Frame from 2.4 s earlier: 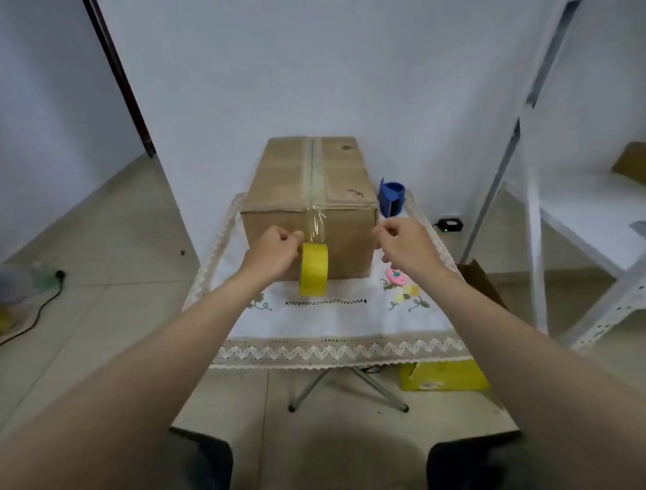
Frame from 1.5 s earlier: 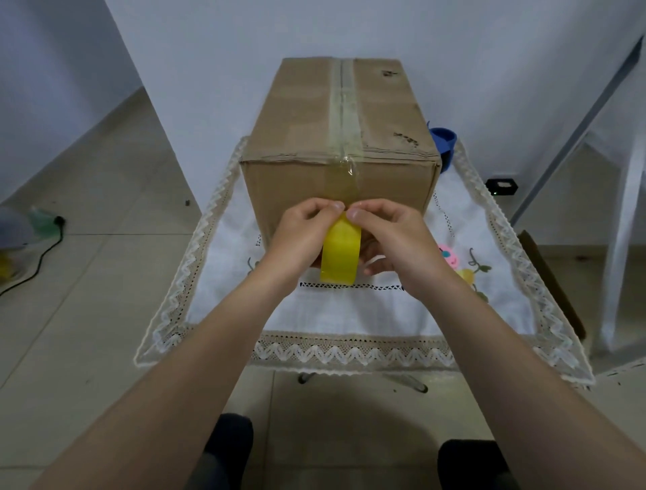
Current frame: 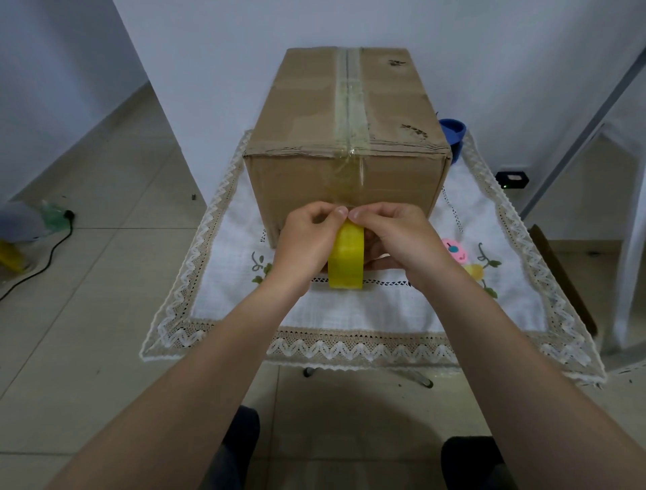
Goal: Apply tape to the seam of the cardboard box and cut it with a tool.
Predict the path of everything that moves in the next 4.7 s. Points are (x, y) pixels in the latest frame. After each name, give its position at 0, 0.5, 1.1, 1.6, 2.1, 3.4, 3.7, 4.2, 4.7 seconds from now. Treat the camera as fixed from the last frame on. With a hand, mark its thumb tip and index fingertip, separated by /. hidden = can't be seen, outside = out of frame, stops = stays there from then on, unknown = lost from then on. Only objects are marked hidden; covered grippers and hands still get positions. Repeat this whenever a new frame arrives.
pink mini cutter: (454, 251) (454, 249) (453, 246) (416, 205) (389, 220) (354, 210) (349, 212) stops
left hand: (343, 204)/(352, 211) (346, 203)/(350, 214) (345, 206)/(352, 211) (327, 202)/(338, 200) (355, 231)/(342, 216) (351, 244)/(346, 198) (353, 243)/(346, 195) (352, 244)/(345, 201) (353, 244)/(345, 201)
right hand: (349, 212)/(346, 217) (385, 194)/(379, 229) (447, 242)/(469, 264) (408, 203)/(401, 203) (371, 217)/(399, 228) (341, 205)/(363, 209) stops

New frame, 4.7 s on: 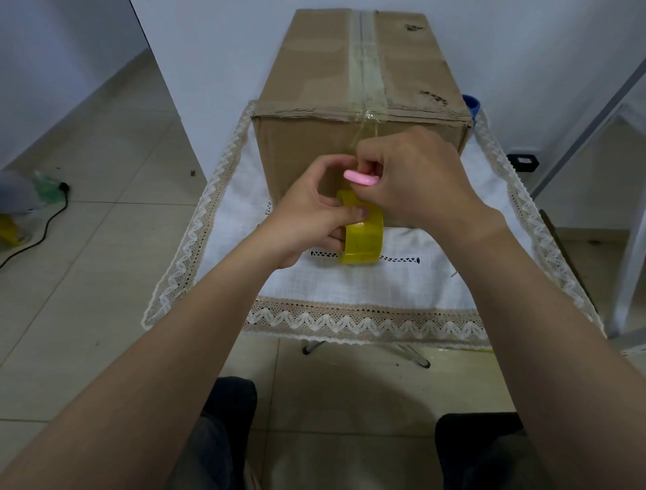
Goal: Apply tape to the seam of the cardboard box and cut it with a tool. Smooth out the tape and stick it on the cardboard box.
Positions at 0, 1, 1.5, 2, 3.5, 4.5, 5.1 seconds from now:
yellow tape roll: (362, 228) (362, 229) (363, 228) (365, 242) (513, 243) (529, 225) (529, 225)
pink mini cutter: (361, 178) (369, 180) (381, 181) (412, 187) (416, 246) stops
left hand: (364, 215)/(357, 171) (363, 216)/(355, 169) (364, 215)/(356, 167) (366, 228)/(353, 165) (353, 171)/(359, 166) (351, 159)/(358, 175) (352, 160)/(360, 172)
right hand: (351, 175)/(375, 178) (356, 177)/(378, 179) (368, 177)/(394, 182) (398, 185)/(423, 195) (470, 221)/(512, 222) (381, 152)/(376, 181) (369, 155)/(368, 182)

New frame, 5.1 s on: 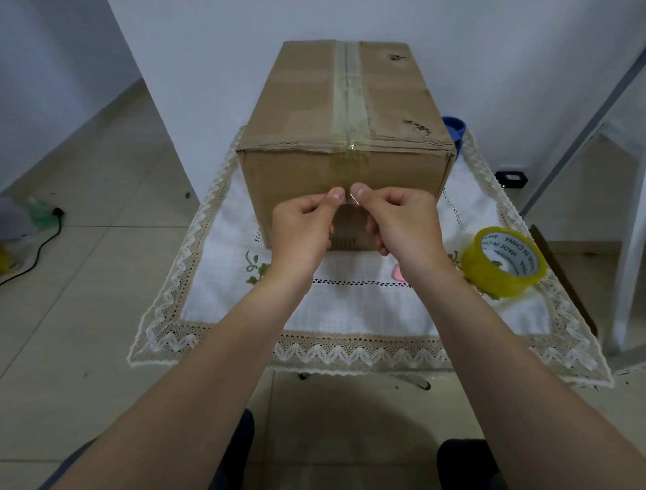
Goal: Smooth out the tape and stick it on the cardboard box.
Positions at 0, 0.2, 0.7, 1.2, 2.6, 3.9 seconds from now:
right hand: (355, 183)/(354, 209) (356, 181)/(354, 204) (354, 179)/(353, 203) (361, 187)/(386, 224) (324, 161)/(346, 139) (343, 151)/(344, 131)

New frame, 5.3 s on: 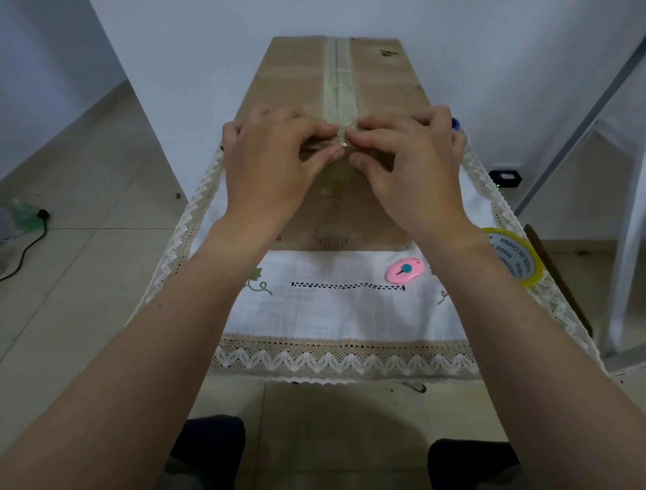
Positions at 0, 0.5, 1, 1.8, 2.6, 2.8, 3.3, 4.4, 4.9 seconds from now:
left hand: (344, 139)/(333, 120) (351, 160)/(331, 127) (348, 143)/(333, 131) (342, 139)/(337, 131) (341, 141)/(334, 124) (341, 160)/(330, 129) (337, 195)/(324, 134) (334, 182)/(328, 135) (335, 160)/(333, 128)
right hand: (350, 150)/(347, 128) (381, 150)/(357, 134) (383, 153)/(358, 134) (348, 136)/(357, 143) (341, 146)/(362, 147) (341, 162)/(365, 147) (349, 200)/(368, 140) (336, 184)/(371, 143) (341, 153)/(377, 143)

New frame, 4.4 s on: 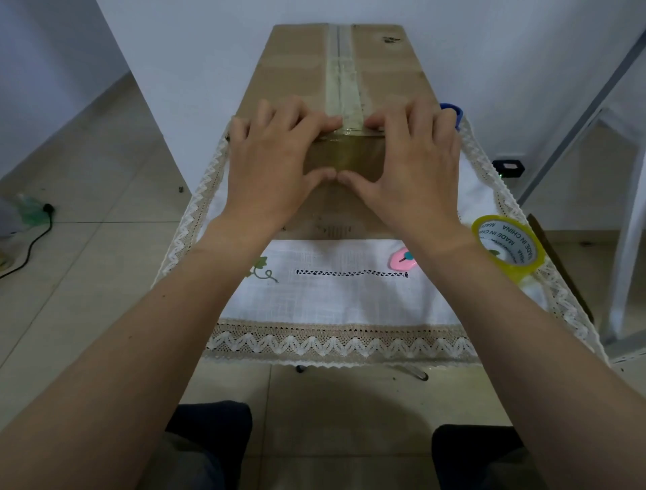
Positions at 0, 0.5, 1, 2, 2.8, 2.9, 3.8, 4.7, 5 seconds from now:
left hand: (337, 169)/(331, 121) (339, 146)/(336, 115) (333, 186)/(329, 119) (341, 131)/(334, 115) (357, 157)/(329, 126) (354, 150)/(331, 125) (347, 151)/(333, 128) (337, 155)/(332, 125) (342, 143)/(333, 127)
right hand: (340, 171)/(375, 130) (345, 140)/(380, 130) (339, 186)/(378, 126) (347, 136)/(375, 130) (347, 144)/(374, 132) (353, 143)/(372, 132) (362, 142)/(370, 130) (355, 141)/(371, 134) (369, 140)/(372, 132)

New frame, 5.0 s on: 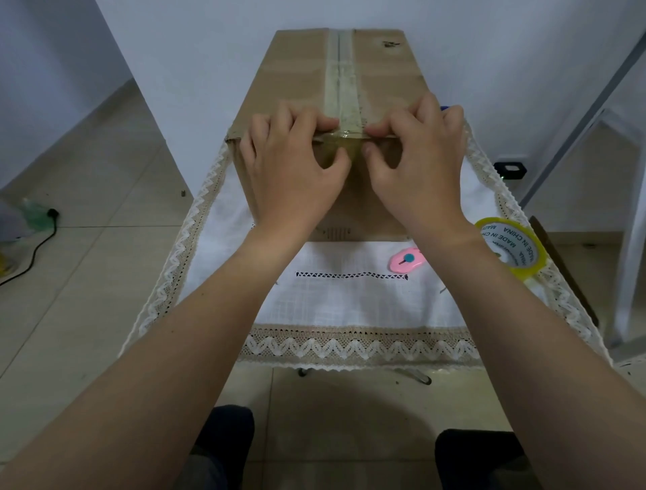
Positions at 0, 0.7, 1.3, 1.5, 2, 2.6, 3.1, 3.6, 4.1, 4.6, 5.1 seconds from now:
left hand: (342, 147)/(332, 131) (337, 142)/(335, 116) (330, 191)/(328, 122) (340, 140)/(334, 119) stops
right hand: (369, 144)/(371, 136) (344, 152)/(375, 135) (346, 195)/(377, 132) (345, 144)/(380, 130) (347, 135)/(380, 130) (353, 146)/(365, 126) (350, 175)/(361, 132) (348, 140)/(348, 144) (352, 168)/(353, 177) (354, 170)/(355, 179) (352, 178)/(352, 185)

